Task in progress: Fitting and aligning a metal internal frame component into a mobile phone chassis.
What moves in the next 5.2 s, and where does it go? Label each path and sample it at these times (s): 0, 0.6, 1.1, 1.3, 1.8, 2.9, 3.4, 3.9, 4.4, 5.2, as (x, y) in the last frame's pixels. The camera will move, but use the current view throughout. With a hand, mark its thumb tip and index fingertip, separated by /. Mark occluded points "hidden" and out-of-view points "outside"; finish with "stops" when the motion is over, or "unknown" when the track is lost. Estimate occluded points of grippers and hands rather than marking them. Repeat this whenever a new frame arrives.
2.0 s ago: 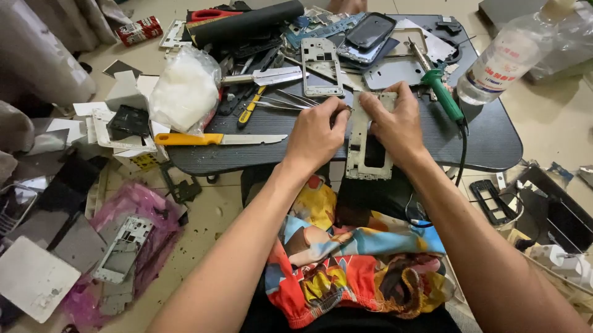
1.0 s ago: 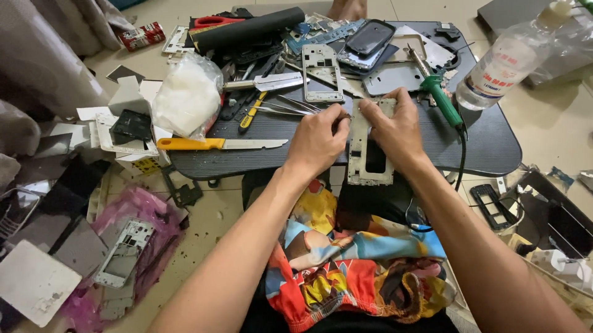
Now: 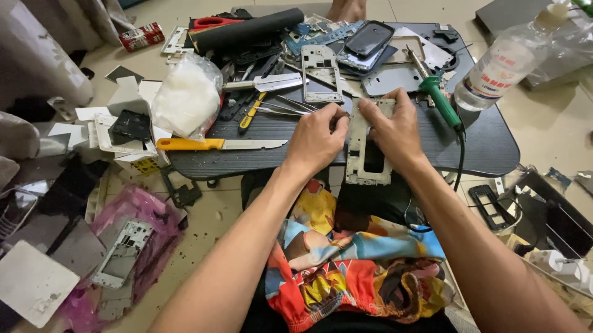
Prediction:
tiny dark metal piece: (347, 114) (348, 116) (348, 117) (348, 117) (345, 110) (338, 102) (338, 106) (347, 111) stops
left hand: (344, 120)/(346, 123) (345, 122)/(347, 125) (346, 124)/(347, 127) (347, 124)/(346, 128) (342, 119)/(348, 117) (338, 106)/(342, 118) (337, 111)/(340, 121) (346, 118)/(349, 122) (344, 121)/(349, 122) (340, 120)/(345, 125)
right hand: (357, 102)/(375, 104) (356, 102)/(374, 104) (357, 102)/(375, 105) (359, 102)/(376, 104) (372, 96)/(380, 103) (355, 104)/(369, 108) (352, 106)/(368, 109) (376, 90)/(384, 97) (365, 97)/(374, 101) (363, 99)/(373, 103)

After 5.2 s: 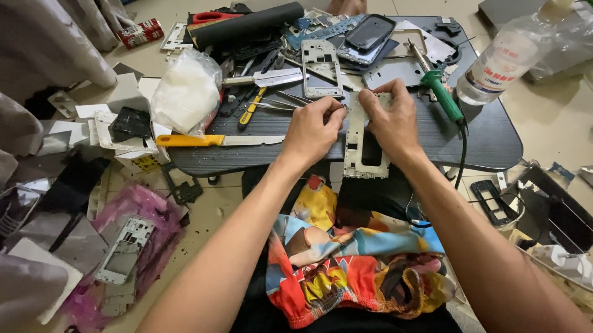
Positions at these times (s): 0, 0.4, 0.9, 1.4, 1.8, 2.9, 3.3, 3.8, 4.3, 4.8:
grey metal phone mid-frame plate: (367, 135) (367, 136) (367, 136) (366, 136) (366, 136) (368, 125) (345, 112) (353, 140) (361, 109) (360, 115)
tiny dark metal piece: (345, 107) (346, 109) (344, 107) (345, 108) (344, 108) hidden hidden hidden (334, 95) (338, 102)
left hand: (339, 114)/(345, 119) (339, 114)/(344, 118) (341, 111)/(345, 115) (341, 113)/(344, 117) (340, 114)/(344, 119) (346, 113)/(348, 116) (342, 107)/(343, 110) (318, 92)/(322, 95) (334, 96)/(336, 100) (338, 107)/(340, 108)
right hand: (363, 92)/(373, 96) (362, 93)/(372, 97) (360, 93)/(372, 96) (358, 93)/(372, 96) (359, 94)/(372, 97) (376, 82)/(385, 84) (381, 80)/(388, 82) (392, 99)/(393, 94) (377, 108)/(383, 103) (354, 110)/(367, 103)

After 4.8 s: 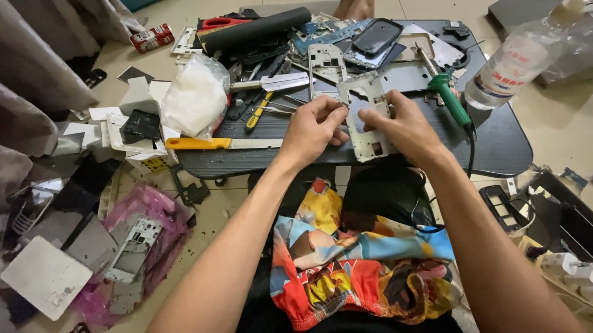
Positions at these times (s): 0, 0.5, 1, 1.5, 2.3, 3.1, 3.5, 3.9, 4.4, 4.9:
grey metal phone mid-frame plate: (367, 118) (372, 126) (373, 126) (373, 129) (381, 123) (374, 127) (373, 127) stops
tiny dark metal piece: (345, 105) (352, 112) (352, 112) (355, 117) (361, 111) (359, 111) (360, 113) (358, 112) stops
left hand: (345, 111)/(347, 112) (351, 116)/(352, 116) (354, 118)/(355, 118) (352, 122)/(355, 125) (360, 118)/(364, 118) (359, 116)/(365, 117) (360, 119)/(364, 121) (355, 117)/(360, 120) stops
right hand: (361, 114)/(374, 107) (371, 90)/(375, 99) (374, 91)/(378, 90) (375, 93)/(378, 81) (384, 80)/(384, 79) (372, 86)/(369, 84) (370, 86)/(368, 85) (366, 86)/(368, 85) stops

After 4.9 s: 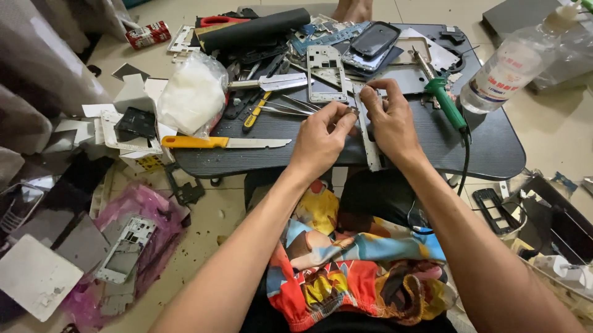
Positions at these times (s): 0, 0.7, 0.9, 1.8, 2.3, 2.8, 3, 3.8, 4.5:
tiny dark metal piece: (355, 111) (357, 113) (355, 110) (356, 117) (354, 121) (346, 116) (343, 113) (344, 103) (349, 97)
left hand: (353, 117)/(357, 122) (356, 120)/(360, 125) (354, 117)/(359, 122) (356, 122)/(360, 127) (353, 126)/(356, 134) (352, 140)/(358, 147) (342, 120)/(346, 125) (345, 107)/(350, 112) (351, 102)/(356, 109)
right hand: (361, 89)/(363, 86) (364, 86)/(365, 86) (362, 86)/(364, 86) (365, 87)/(366, 86) (356, 94)/(360, 92) (358, 93)/(361, 90) (363, 95)/(366, 90) (360, 93)/(363, 91) (358, 94)/(358, 122)

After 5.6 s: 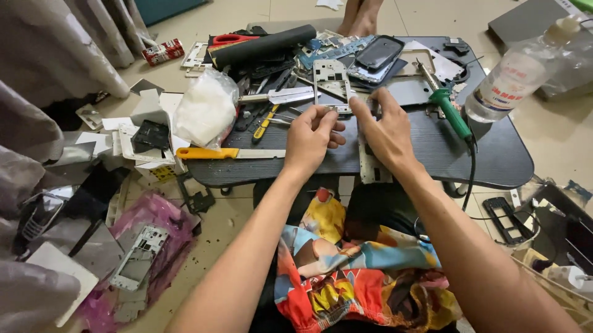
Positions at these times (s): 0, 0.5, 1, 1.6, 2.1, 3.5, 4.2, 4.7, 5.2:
grey metal phone mid-frame plate: (370, 140) (365, 150) (365, 151) (367, 154) (369, 155) (364, 154) (375, 151) (367, 136) (357, 119)
left hand: (333, 114)/(339, 117) (332, 108)/(336, 110) (341, 119)/(346, 120) (343, 120)/(347, 124) (346, 130)/(347, 136) (331, 115)/(334, 120) (338, 122)/(341, 123) (329, 116)/(332, 117) (340, 119)/(340, 121)
right hand: (350, 101)/(366, 108) (345, 117)/(367, 114) (347, 114)/(362, 117) (355, 103)/(360, 124) (364, 100)/(361, 118) (346, 113)/(368, 122) (373, 114)/(378, 113) (358, 134)/(360, 136) (364, 134)/(398, 111)

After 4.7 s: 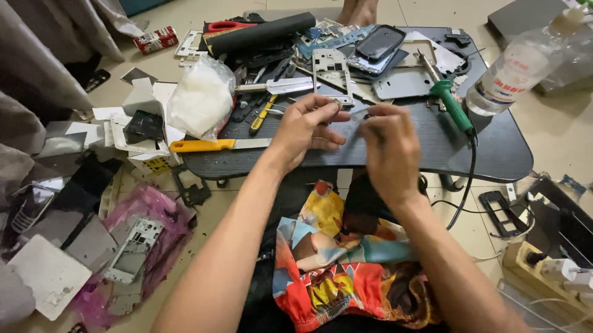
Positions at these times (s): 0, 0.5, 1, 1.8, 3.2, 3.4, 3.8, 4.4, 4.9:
grey metal phone mid-frame plate: (372, 127) (363, 109) (382, 98) stops
tiny dark metal piece: (337, 104) (342, 106) (344, 105) (351, 122) (352, 125) (352, 123) (353, 123) (350, 121) (352, 128)
left hand: (334, 105)/(336, 107) (345, 108)/(345, 110) (347, 110)/(346, 109) (348, 127)/(351, 130) (349, 130)/(350, 137) (349, 128)/(351, 135) (350, 129)/(350, 136) (350, 127)/(351, 134) (350, 133)/(350, 140)
right hand: (364, 124)/(366, 126) (370, 124)/(406, 100) (394, 83)/(387, 93) (396, 85)/(388, 100) stops

